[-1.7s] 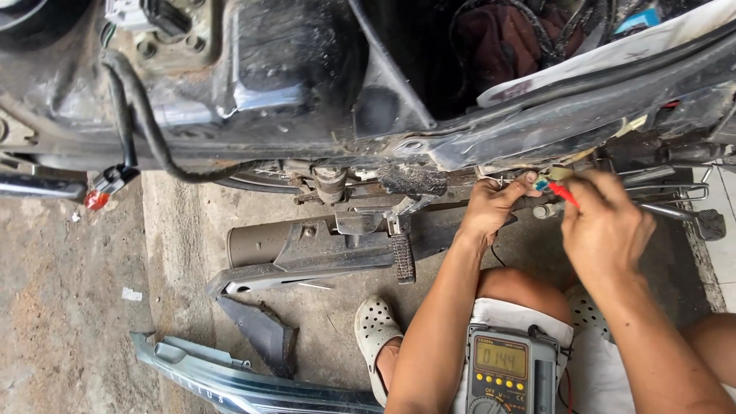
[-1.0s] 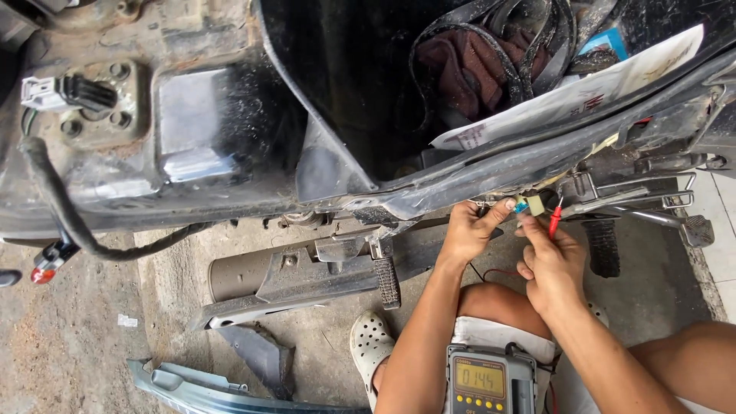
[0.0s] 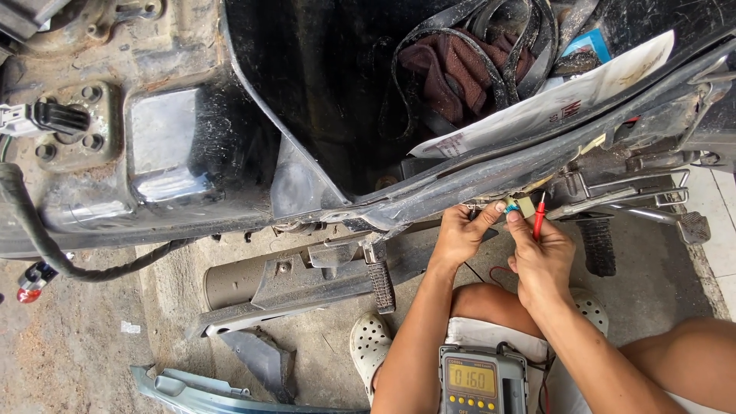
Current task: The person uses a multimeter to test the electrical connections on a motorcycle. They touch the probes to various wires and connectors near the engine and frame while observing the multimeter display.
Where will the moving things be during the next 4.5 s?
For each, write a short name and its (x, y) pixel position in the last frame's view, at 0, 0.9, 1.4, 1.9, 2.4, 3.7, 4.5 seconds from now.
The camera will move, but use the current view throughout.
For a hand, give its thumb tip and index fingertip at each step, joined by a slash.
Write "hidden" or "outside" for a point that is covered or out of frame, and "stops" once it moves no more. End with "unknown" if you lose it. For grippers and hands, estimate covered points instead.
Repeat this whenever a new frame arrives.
red multimeter probe: (539, 219) (531, 227) (532, 226) (535, 225) (532, 229) (531, 198) (498, 246)
blue and beige wire connector: (521, 207) (509, 207) (512, 210) (517, 205) (513, 210) (498, 198) (465, 212)
left hand: (499, 207)/(493, 227) (493, 198)/(490, 225) (499, 206)/(465, 232) (500, 207)/(505, 212) (502, 206)/(503, 211) (487, 194)/(494, 200) (410, 192)/(406, 197)
right hand: (511, 212)/(507, 219) (503, 220)/(523, 199) (515, 217)/(529, 196) (519, 217)/(523, 200) (505, 221)/(524, 211) (502, 197)/(522, 207) (477, 236)/(489, 251)

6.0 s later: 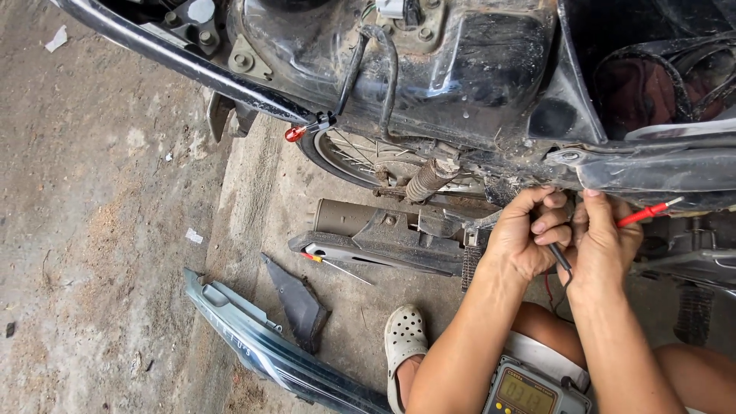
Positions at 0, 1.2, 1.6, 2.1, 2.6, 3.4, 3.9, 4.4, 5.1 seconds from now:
red multimeter probe: (642, 214) hidden hidden (637, 219) (645, 212) (636, 220) (652, 221) (630, 247) (727, 250)
black multimeter probe: (559, 255) (540, 253) (547, 239) (517, 230) (556, 261) (554, 257) (562, 261) (556, 263) (589, 267)
left hand: (552, 190)/(544, 199) (562, 221)/(564, 195) (570, 224)/(575, 200) (547, 218)/(554, 195) (552, 187)/(560, 190) (549, 190)/(550, 196) (552, 190)/(554, 197) (545, 195)/(546, 204) (636, 222)/(630, 222)
right hand: (590, 189)/(593, 209) (631, 238)/(638, 239) (606, 258)/(609, 240) (580, 192)/(586, 206) (579, 187)/(580, 205) (590, 191)/(590, 213) (598, 183)/(591, 195) (594, 209)/(592, 210) (690, 220)/(684, 219)

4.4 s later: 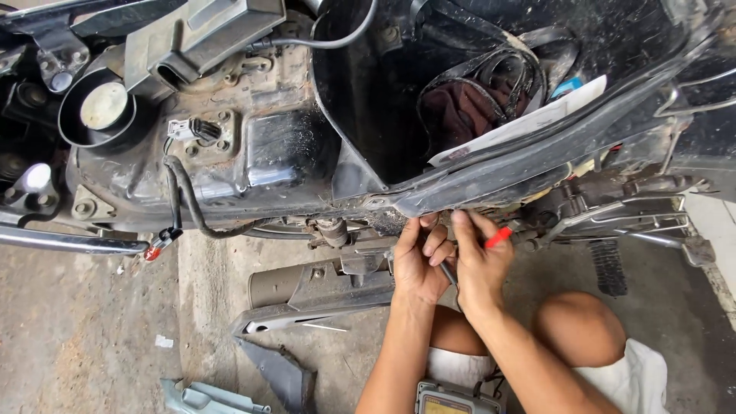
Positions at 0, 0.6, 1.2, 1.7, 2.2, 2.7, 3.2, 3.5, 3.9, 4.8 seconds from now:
red multimeter probe: (498, 238) (572, 215) (587, 213) (582, 213) (583, 220) (580, 218) (577, 221) (581, 211) (582, 207) (595, 193)
black multimeter probe: (447, 271) (476, 265) (501, 257) (504, 253) (499, 252) (497, 251) (500, 251) (497, 253) (506, 260) (498, 223)
left hand: (419, 216)/(423, 223) (494, 216)/(493, 216) (508, 202)/(520, 215) (508, 207)/(518, 220) (506, 210)/(516, 221) (506, 210)/(514, 222) (508, 205)/(517, 216) (503, 207)/(514, 218) (516, 204)/(511, 226) (526, 203)/(513, 237)
right hand: (459, 215)/(461, 215) (538, 198)/(534, 198) (541, 197)/(536, 202) (526, 200)/(532, 199) (518, 210)/(529, 191) (521, 206)/(530, 190) (528, 211)/(532, 194) (541, 202)/(535, 196) (531, 196)/(531, 199) (543, 192)/(549, 199)

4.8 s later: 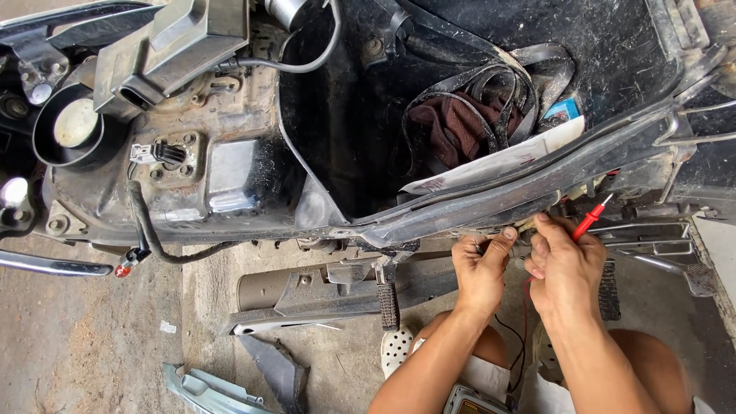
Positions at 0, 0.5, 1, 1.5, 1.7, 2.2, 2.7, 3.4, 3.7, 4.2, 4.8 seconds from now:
red multimeter probe: (588, 222) (581, 219) (571, 230) (565, 232) (569, 219) (552, 225) (549, 222) stops
black multimeter probe: (482, 247) hidden hidden hidden hidden hidden hidden hidden (499, 287) (529, 252) (464, 268)
left hand: (513, 229)/(497, 264) (527, 223)/(533, 253) (514, 231)/(524, 247) (525, 227)/(537, 232) (529, 222)/(533, 231) (512, 231)/(526, 243) (507, 236)/(518, 249) (506, 234)/(520, 244) (510, 260)/(528, 247) (534, 257)/(541, 229) (458, 238)/(468, 254)
right hand: (533, 216)/(539, 224) (539, 216)/(532, 222) (545, 235)/(562, 215) (577, 237)/(568, 223) (582, 225)/(574, 213) (567, 226)/(558, 214) (580, 225)/(550, 216) (556, 222)/(544, 213) stops

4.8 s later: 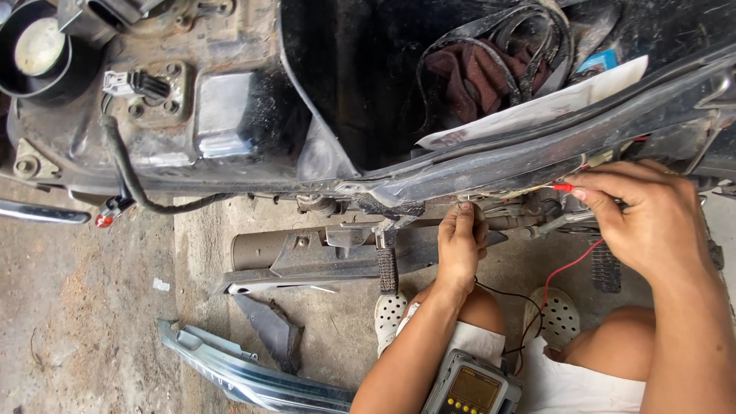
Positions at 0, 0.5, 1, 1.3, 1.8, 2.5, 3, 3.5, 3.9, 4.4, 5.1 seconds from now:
red multimeter probe: (565, 187) (573, 184) (580, 187) (566, 184) (555, 182) (618, 174) (607, 183) (607, 183) (590, 182) (589, 177) (585, 176)
black multimeter probe: (473, 236) hidden hidden hidden hidden hidden hidden (477, 225) stops
left hand: (469, 204)/(478, 221) (469, 198)/(473, 220) (469, 200)/(480, 217) (467, 197)/(476, 214) (468, 193)/(472, 209) (497, 203)/(490, 214) (504, 206)/(499, 217) (474, 208)/(487, 213) (471, 207)/(481, 209) (473, 200)/(481, 204) (474, 197)/(483, 203)
right hand: (579, 185)/(570, 181) (584, 184)/(576, 177) (588, 186)/(578, 179) (577, 182)/(568, 175) (575, 181)/(564, 174) (681, 180)/(714, 140) unknown

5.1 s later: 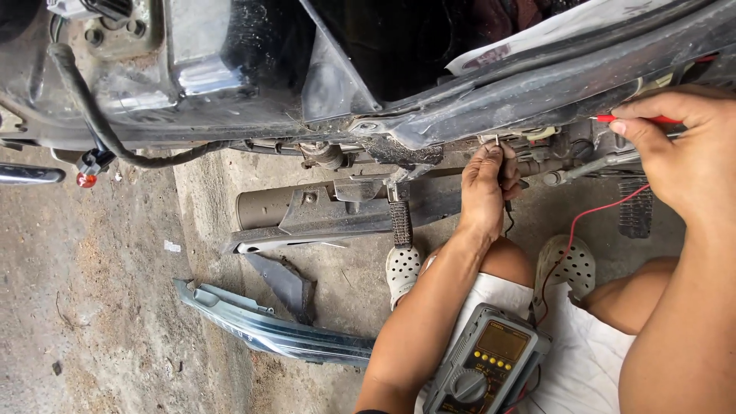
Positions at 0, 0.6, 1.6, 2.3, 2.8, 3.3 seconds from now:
red multimeter probe: (636, 118) (636, 119) (641, 119) (701, 135) (585, 122) (512, 114)
black multimeter probe: (504, 178) (503, 178) (500, 178) (534, 157) (469, 178) (249, 261)
left hand: (499, 150)/(510, 156) (498, 151)/(510, 157) (496, 151)/(509, 159) (577, 132)/(577, 145) (491, 150)/(482, 190) (173, 215)/(192, 206)
right hand: (615, 116)/(617, 112) (616, 119)/(616, 110) (619, 120)/(624, 109) (675, 131)/(676, 114) unknown

